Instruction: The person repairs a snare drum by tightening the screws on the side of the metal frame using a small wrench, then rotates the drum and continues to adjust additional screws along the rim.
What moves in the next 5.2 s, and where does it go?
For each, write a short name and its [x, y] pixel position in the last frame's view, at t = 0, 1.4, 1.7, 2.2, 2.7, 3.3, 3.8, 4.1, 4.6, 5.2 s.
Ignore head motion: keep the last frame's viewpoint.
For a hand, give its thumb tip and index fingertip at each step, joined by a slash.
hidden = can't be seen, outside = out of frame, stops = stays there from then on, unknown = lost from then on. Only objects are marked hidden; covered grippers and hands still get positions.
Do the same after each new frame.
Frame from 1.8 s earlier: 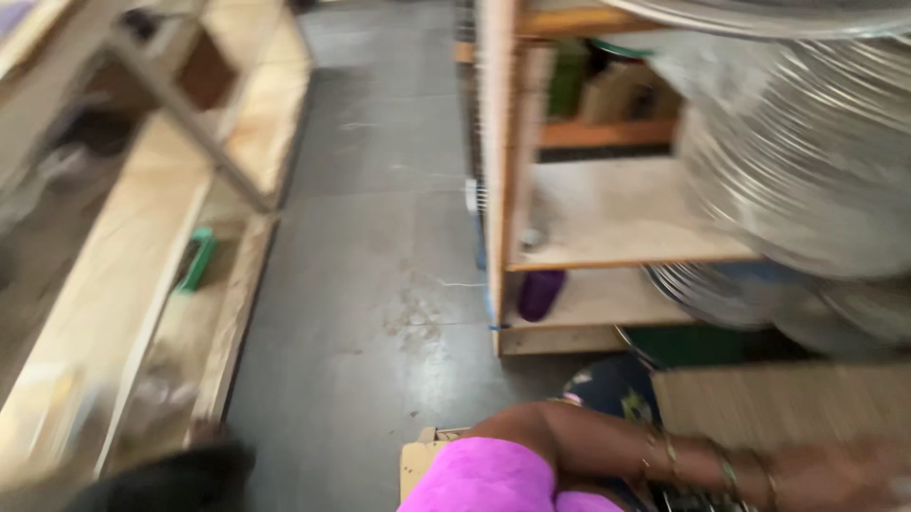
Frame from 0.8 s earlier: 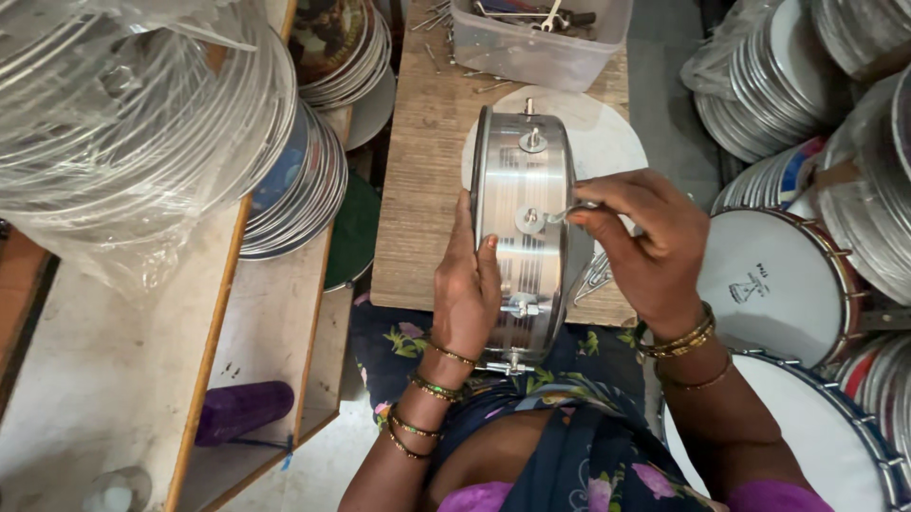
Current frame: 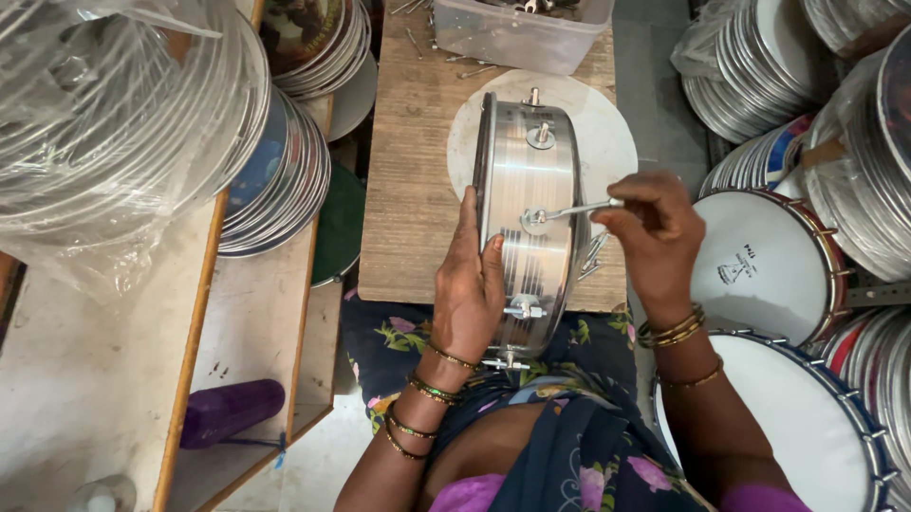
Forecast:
steel drum: [530, 230] [543, 228] [552, 231] [553, 233] [546, 232] stops
metal hook bolt: [576, 210] [539, 222] [544, 234] [541, 244] [539, 242] stops
left hand: [499, 239]/[464, 192] [519, 244]/[487, 198] [527, 256]/[499, 200] [521, 262]/[494, 211] [518, 263]/[490, 210] [516, 262]/[486, 209] [513, 262]/[483, 211] stops
right hand: [597, 212]/[612, 194] [575, 246]/[596, 219] [592, 224]/[609, 177] [590, 217]/[616, 165] [584, 241]/[577, 231] [567, 249]/[571, 236] stops

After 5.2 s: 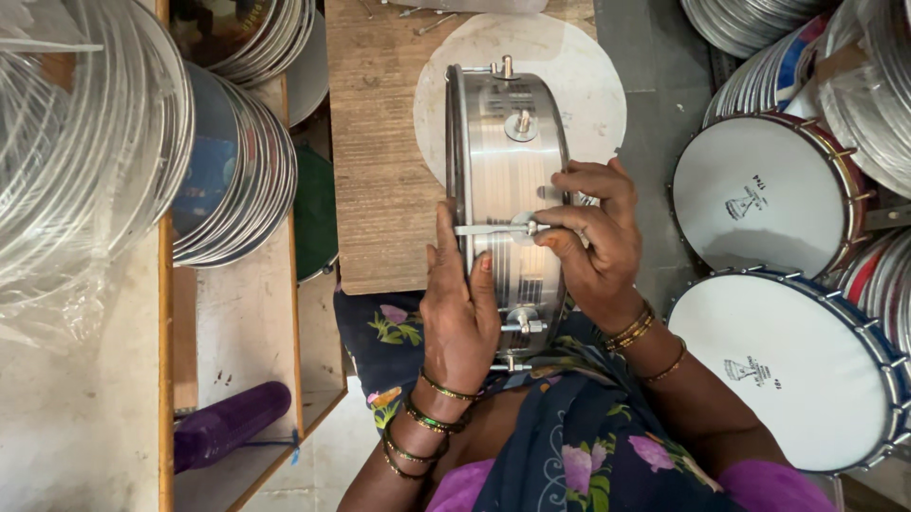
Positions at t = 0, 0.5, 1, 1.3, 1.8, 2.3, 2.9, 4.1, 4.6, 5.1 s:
steel drum: [508, 216] [508, 222] [494, 220] [492, 218] [487, 219] [443, 222] [418, 213] [480, 191] [474, 198] [468, 197]
metal hook bolt: [501, 229] [497, 226] [490, 234] [489, 242] [489, 234] [405, 256] [378, 297] [478, 322] [472, 312] [472, 309]
left hand: [485, 257]/[440, 210] [485, 256]/[439, 209] [461, 203]/[427, 153] [455, 211]/[425, 162] [458, 170]/[432, 129] [390, 181]/[367, 165] [371, 231]/[343, 189] [432, 254]/[417, 253] [413, 278]/[379, 215] [419, 268]/[384, 210]
right hand: [534, 237]/[543, 217] [529, 227]/[538, 212] [509, 247]/[519, 223] [513, 252]/[519, 228] [521, 247]/[518, 217] [541, 218]/[522, 228] [507, 203]/[474, 218] [550, 221]/[569, 218] [566, 222]/[577, 220] [565, 228]/[574, 221]

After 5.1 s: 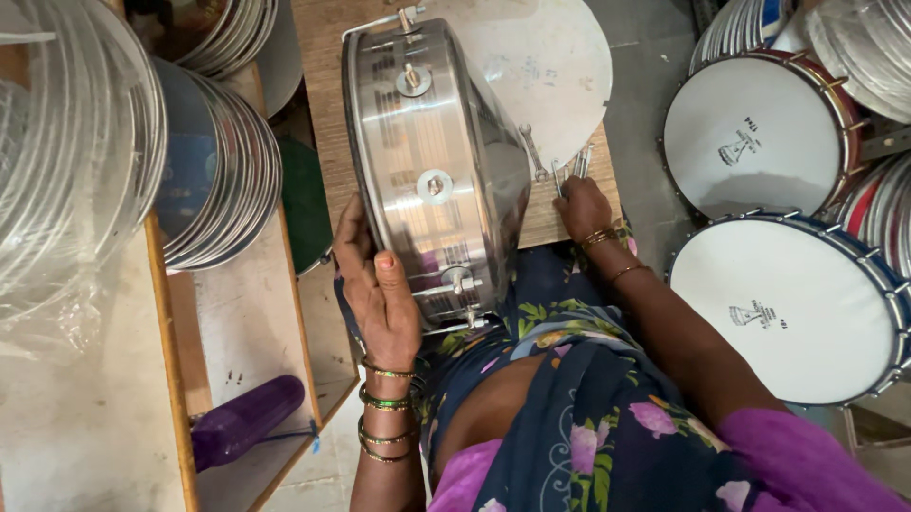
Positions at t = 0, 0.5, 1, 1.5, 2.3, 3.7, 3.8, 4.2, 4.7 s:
steel drum: [433, 176] [432, 185] [436, 185] [428, 190] [424, 194] [422, 195] stops
metal hook bolt: hidden [581, 188] [579, 135] [440, 192] [475, 174] [416, 210] [415, 209] [411, 205] [405, 204]
left hand: [386, 252]/[352, 197] [405, 231]/[354, 188] [400, 232]/[365, 189] [401, 235]/[362, 189] [402, 237]/[355, 194] [382, 227]/[361, 212] [389, 239]/[355, 212] [401, 239]/[348, 202] [397, 238]/[348, 201]
right hand: [557, 201]/[566, 193] [580, 183]/[579, 184] [616, 130]/[620, 104] [464, 187]/[437, 165] [507, 166]/[514, 140] [451, 217]/[460, 185] [455, 213]/[460, 183] [461, 207]/[459, 175] [448, 186]/[467, 88]

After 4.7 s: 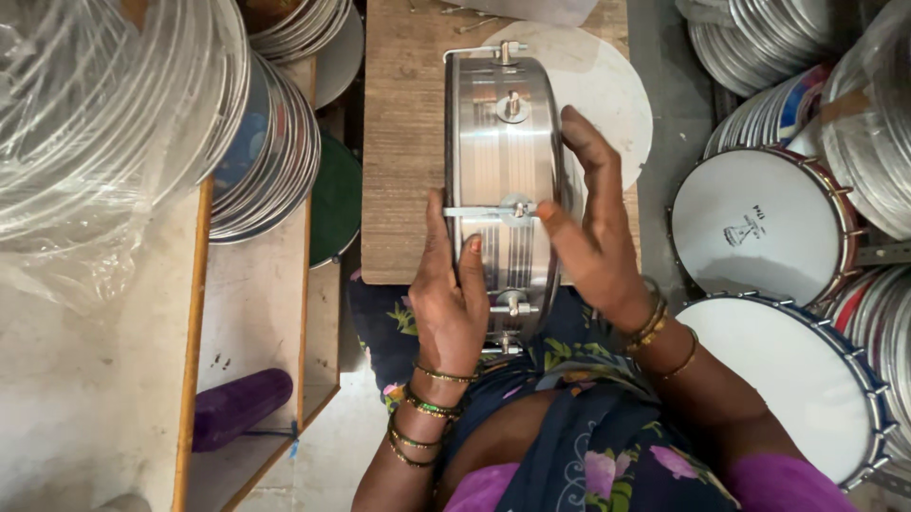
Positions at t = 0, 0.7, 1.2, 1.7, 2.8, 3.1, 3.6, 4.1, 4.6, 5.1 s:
left hand: [472, 242]/[433, 199] [471, 244]/[427, 199] [468, 241]/[425, 196] [467, 244]/[427, 198] [468, 244]/[428, 197] [467, 248]/[426, 201] [466, 248]/[425, 201] [466, 247]/[421, 201] [472, 247]/[412, 202] [470, 247]/[425, 200]
right hand: [538, 202]/[571, 121] [523, 221]/[526, 210] [522, 230]/[528, 201] [528, 220]/[530, 206] [529, 224]/[532, 207] [535, 228]/[533, 205] [526, 221]/[524, 207] [518, 223]/[525, 205] stops

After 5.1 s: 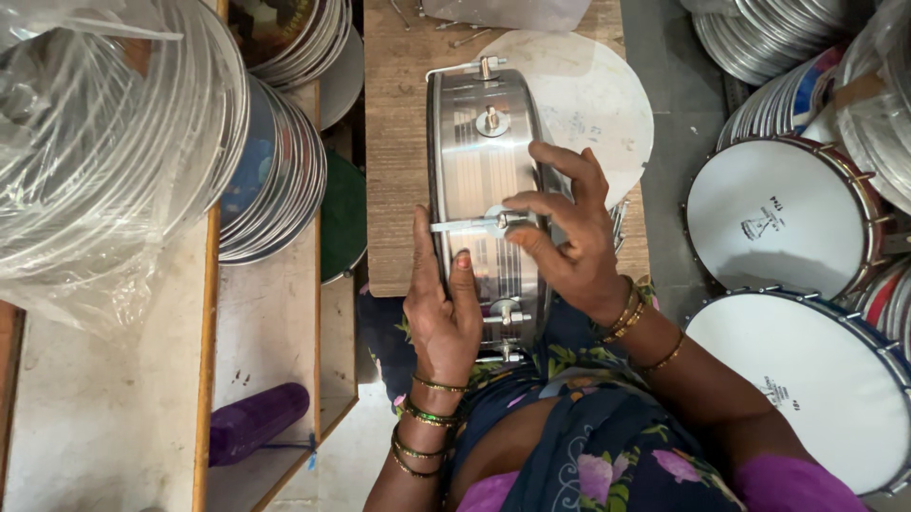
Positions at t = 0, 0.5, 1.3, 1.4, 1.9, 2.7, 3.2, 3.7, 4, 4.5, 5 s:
steel drum: [488, 210] [488, 207] [493, 204] [495, 203] [509, 184] [513, 163] [513, 158] [508, 162] [502, 183] [500, 198] [501, 203]
metal hook bolt: [504, 317] [504, 320] [514, 309] [518, 304] [521, 265] [524, 243] [523, 234] [519, 236] [520, 267] [523, 302] [517, 312]
metal hook bolt: [475, 223] [474, 224] [487, 210] [491, 203] [495, 159] [503, 127] [502, 119] [498, 121] [491, 163] [493, 200] [493, 217]
left hand: [460, 253]/[414, 208] [461, 256]/[414, 210] [468, 241]/[424, 190] [474, 236]/[432, 184] [479, 193]/[435, 146] [485, 163]/[442, 117] [485, 155]/[444, 108] [482, 156]/[438, 109] [473, 196]/[428, 144] [482, 234]/[430, 184] [480, 247]/[431, 197]
right hand: [508, 234]/[512, 208] [507, 239]/[515, 206] [531, 221]/[537, 192] [546, 233]/[546, 218] [529, 270]/[535, 250] [530, 255]/[537, 231] [528, 249]/[534, 222] [528, 242]/[535, 225] [550, 229]/[555, 191] [531, 200]/[533, 184] [525, 223]/[531, 203]

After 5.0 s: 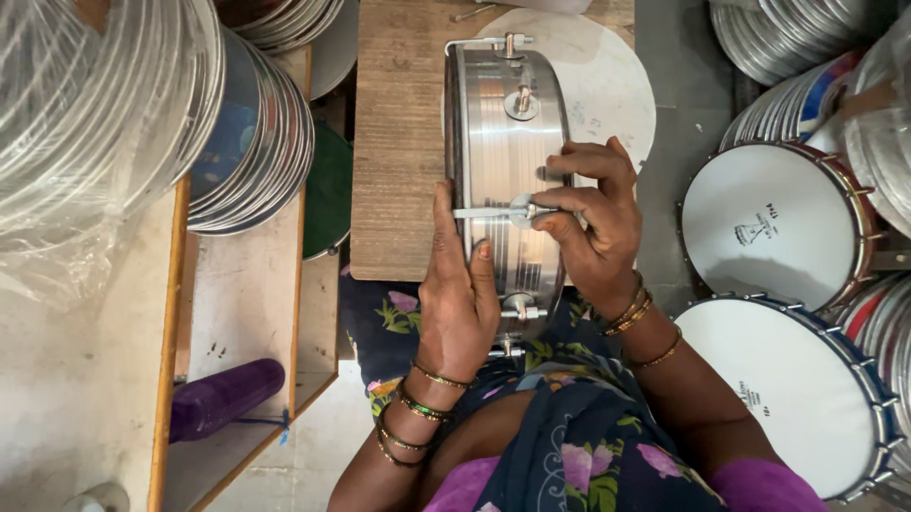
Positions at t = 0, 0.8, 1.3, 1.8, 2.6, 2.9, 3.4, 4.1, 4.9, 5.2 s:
steel drum: [508, 199] [493, 205] [490, 204] [493, 204] [511, 210] [490, 200] [481, 210] [478, 185] [496, 178] [485, 188]
metal hook bolt: [518, 313] [474, 306] [474, 301] [476, 304] [500, 343] [469, 339] [463, 357] [486, 335] [509, 332] [494, 340]
metal hook bolt: [498, 213] [473, 205] [475, 201] [478, 204] [504, 259] [463, 260] [450, 292] [461, 284] [502, 309] [491, 311]
left hand: [484, 243]/[436, 189] outside/[522, 468] [432, 511]/[468, 498] [377, 270]/[351, 213] [480, 214]/[459, 160] [439, 196]/[415, 147] [426, 193]/[414, 147] [431, 198]/[406, 148] [464, 228]/[423, 181] [447, 230]/[405, 183]
right hand: [532, 221]/[539, 200] [499, 214]/[507, 200] [501, 211]/[509, 195] [503, 214]/[513, 199] [524, 268]/[536, 254] [486, 280]/[499, 261] [471, 308]/[473, 280] [486, 285]/[484, 281] [613, 231]/[615, 222] [591, 219]/[598, 211]

